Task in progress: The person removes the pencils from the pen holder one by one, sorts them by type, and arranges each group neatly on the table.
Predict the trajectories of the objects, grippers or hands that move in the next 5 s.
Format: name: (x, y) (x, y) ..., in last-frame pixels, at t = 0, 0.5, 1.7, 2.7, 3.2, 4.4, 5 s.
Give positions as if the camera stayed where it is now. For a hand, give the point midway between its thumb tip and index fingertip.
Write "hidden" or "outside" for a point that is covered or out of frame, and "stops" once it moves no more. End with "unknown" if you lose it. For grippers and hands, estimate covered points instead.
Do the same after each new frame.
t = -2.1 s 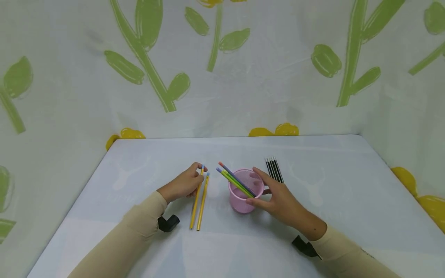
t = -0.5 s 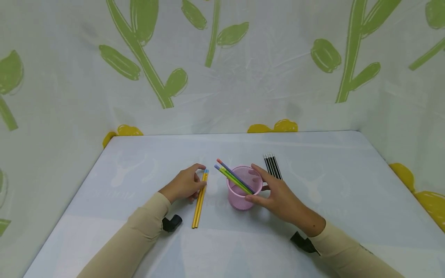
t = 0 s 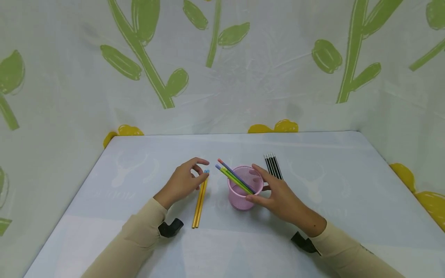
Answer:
lime green pencil with blue eraser: (235, 181) (235, 181) (234, 181) (224, 176) (213, 170) (196, 184) (196, 192)
left hand: (208, 171) (217, 173) (219, 172) (205, 160) (190, 149) (197, 153) (201, 163)

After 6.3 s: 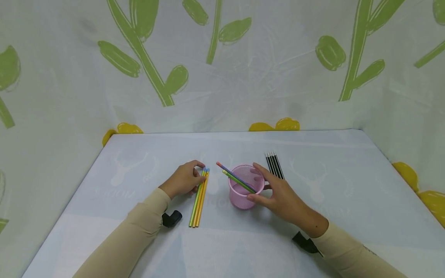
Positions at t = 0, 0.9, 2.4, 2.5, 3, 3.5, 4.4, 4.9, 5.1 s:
purple pencil with pink eraser: (237, 178) (237, 178) (237, 178) (237, 178) (235, 178) (231, 174) (215, 159) (198, 155) (190, 162)
left hand: (204, 174) (205, 171) (220, 168) (221, 169) (218, 167) (214, 163) (193, 146) (170, 136) (169, 135)

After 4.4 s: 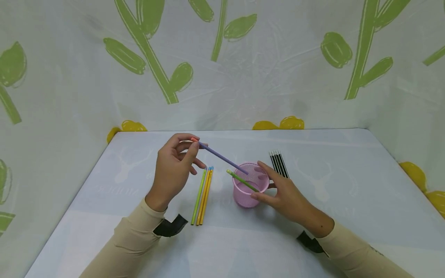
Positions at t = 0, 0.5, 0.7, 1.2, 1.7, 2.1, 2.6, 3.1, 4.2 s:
purple pencil with pink eraser: (220, 156) (202, 151) (194, 157) (193, 179) (196, 187) (197, 190) (200, 192) (203, 193) (203, 195)
left hand: (197, 143) (175, 132) (174, 132) (192, 150) (197, 163) (199, 169) (201, 171) (204, 172) (210, 168)

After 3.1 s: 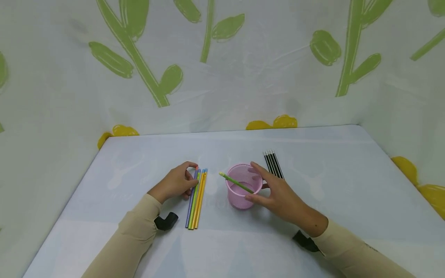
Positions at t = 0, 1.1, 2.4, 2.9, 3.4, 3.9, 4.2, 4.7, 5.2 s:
purple pencil with pink eraser: (192, 198) (183, 202) stops
green mechanical pencil: (238, 184) (238, 184) (238, 184) (238, 185) (235, 186) (222, 174) (212, 165) (194, 160) (186, 169)
left hand: (197, 175) (203, 170) (223, 180) (224, 182) (222, 181) (208, 165) (196, 156) (177, 142) (181, 144)

